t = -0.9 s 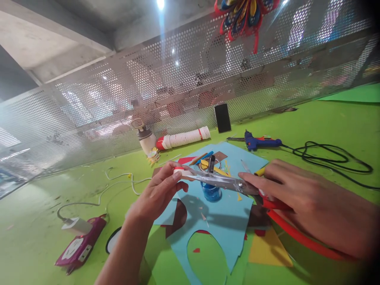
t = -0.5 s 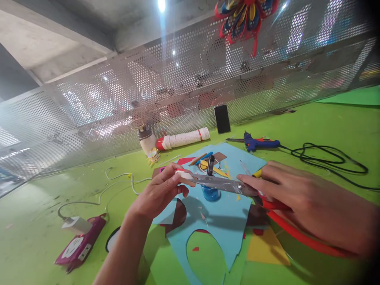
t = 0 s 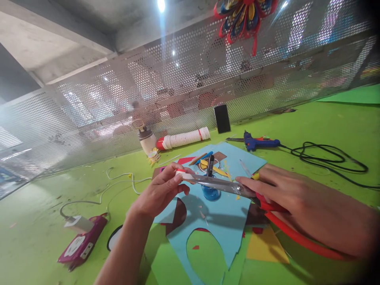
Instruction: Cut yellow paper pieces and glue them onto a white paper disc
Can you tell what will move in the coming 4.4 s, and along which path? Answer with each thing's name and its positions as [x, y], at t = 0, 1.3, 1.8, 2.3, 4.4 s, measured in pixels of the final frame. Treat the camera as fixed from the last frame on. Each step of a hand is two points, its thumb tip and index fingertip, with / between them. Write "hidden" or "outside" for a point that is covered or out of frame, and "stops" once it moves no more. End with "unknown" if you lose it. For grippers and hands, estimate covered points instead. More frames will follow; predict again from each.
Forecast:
large scissors with red and yellow handles: [255, 197] [261, 201] [261, 201] [260, 201] [259, 189]
left hand: [180, 175]/[185, 173] [181, 181]/[184, 181] [182, 181]/[183, 180] [182, 180]/[184, 181] [178, 176]/[184, 174]

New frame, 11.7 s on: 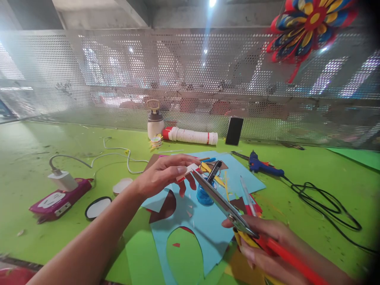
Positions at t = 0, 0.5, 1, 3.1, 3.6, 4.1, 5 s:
large scissors with red and yellow handles: hidden [248, 230] [248, 231] hidden hidden hidden [237, 214]
white paper cup-bottom disc with red rim: [189, 170] [189, 171] [189, 171] [172, 160] [171, 159] [176, 166] [186, 176]
left hand: [188, 170]/[202, 165] [188, 170]/[202, 165] [188, 170]/[201, 165] [165, 145]/[181, 155] [163, 144]/[179, 155] [171, 149]/[184, 162] [184, 161]/[193, 174]

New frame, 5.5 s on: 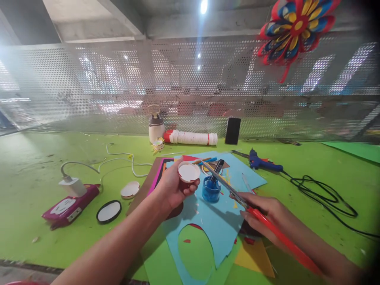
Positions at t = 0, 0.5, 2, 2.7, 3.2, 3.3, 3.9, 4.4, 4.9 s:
large scissors with red and yellow handles: [243, 205] [242, 207] [269, 181] [262, 187] [258, 187] [259, 185] [255, 194] [260, 197] [283, 195]
white paper cup-bottom disc with red rim: [189, 172] [191, 175] [240, 202] [241, 208] [236, 204] [233, 200] [232, 202] [244, 202] [247, 189]
left hand: [185, 159]/[195, 170] [188, 162]/[196, 173] [238, 169]/[253, 194] [240, 176]/[253, 201] [234, 174]/[248, 200] [232, 172]/[246, 197] [230, 174]/[239, 197] [241, 186]/[254, 192] [250, 201]/[252, 179]
right hand: [241, 213]/[228, 200] [242, 217]/[226, 209] [255, 180]/[243, 188] [248, 189]/[235, 181] [247, 186]/[234, 184] [248, 183]/[237, 187] [241, 205]/[237, 183] [251, 202]/[248, 177] [261, 195]/[262, 180]

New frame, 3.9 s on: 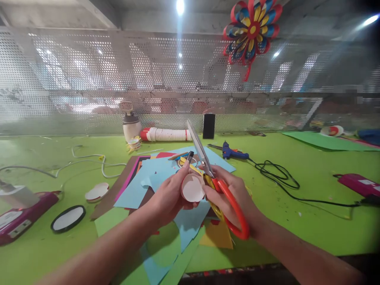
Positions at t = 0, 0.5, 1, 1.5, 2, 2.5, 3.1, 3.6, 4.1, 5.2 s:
large scissors with red and yellow handles: [213, 178] [217, 180] [230, 174] [228, 173] [222, 179] [218, 180] [216, 182] [219, 183] [215, 187] [209, 188]
white paper cup-bottom disc with red rim: [193, 188] [202, 186] [199, 173] [192, 167] [199, 175] [202, 183] [202, 186] [196, 173] [167, 145] [158, 143]
left hand: [190, 162]/[200, 183] [197, 172]/[209, 176] [198, 182]/[205, 164] [194, 178]/[201, 159] [200, 186]/[207, 169] [204, 194]/[210, 173] [204, 198]/[211, 178] [197, 185]/[203, 166] [174, 154]/[166, 135] [167, 150]/[156, 130]
right hand: [200, 190]/[198, 171] [211, 186]/[207, 164] [214, 177]/[214, 164] [212, 177]/[215, 161] [212, 181]/[211, 163] [211, 183]/[209, 166] [212, 186]/[205, 169] [211, 186]/[206, 170] [208, 187]/[203, 178] [210, 189]/[200, 177]

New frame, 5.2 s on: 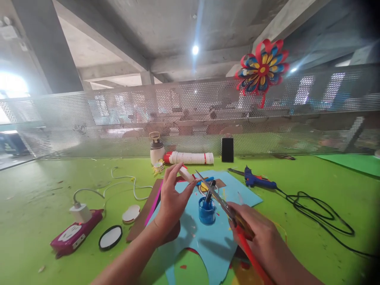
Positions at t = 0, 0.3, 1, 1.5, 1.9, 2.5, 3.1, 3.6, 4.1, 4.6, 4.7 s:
large scissors with red and yellow handles: [235, 222] [233, 225] [238, 218] [240, 216] [245, 214] [245, 219] [248, 223] stops
white paper cup-bottom disc with red rim: [186, 174] [183, 176] [189, 181] [186, 189] [188, 193] [187, 192] [191, 195] stops
left hand: [194, 181]/[185, 163] [190, 183]/[181, 168] [197, 188]/[188, 174] [179, 178]/[196, 182] [181, 175]/[199, 188] [182, 174]/[197, 188] [183, 176]/[199, 193] [184, 178]/[200, 194] [183, 177]/[198, 192] stops
right hand: [237, 224]/[225, 209] [238, 225]/[222, 209] [241, 221]/[229, 204] [247, 218]/[234, 200] [246, 215]/[235, 199] [247, 222]/[232, 207] [246, 225]/[231, 211] [248, 226]/[232, 211] [245, 227]/[232, 212] [251, 225]/[234, 209] [252, 224]/[234, 209]

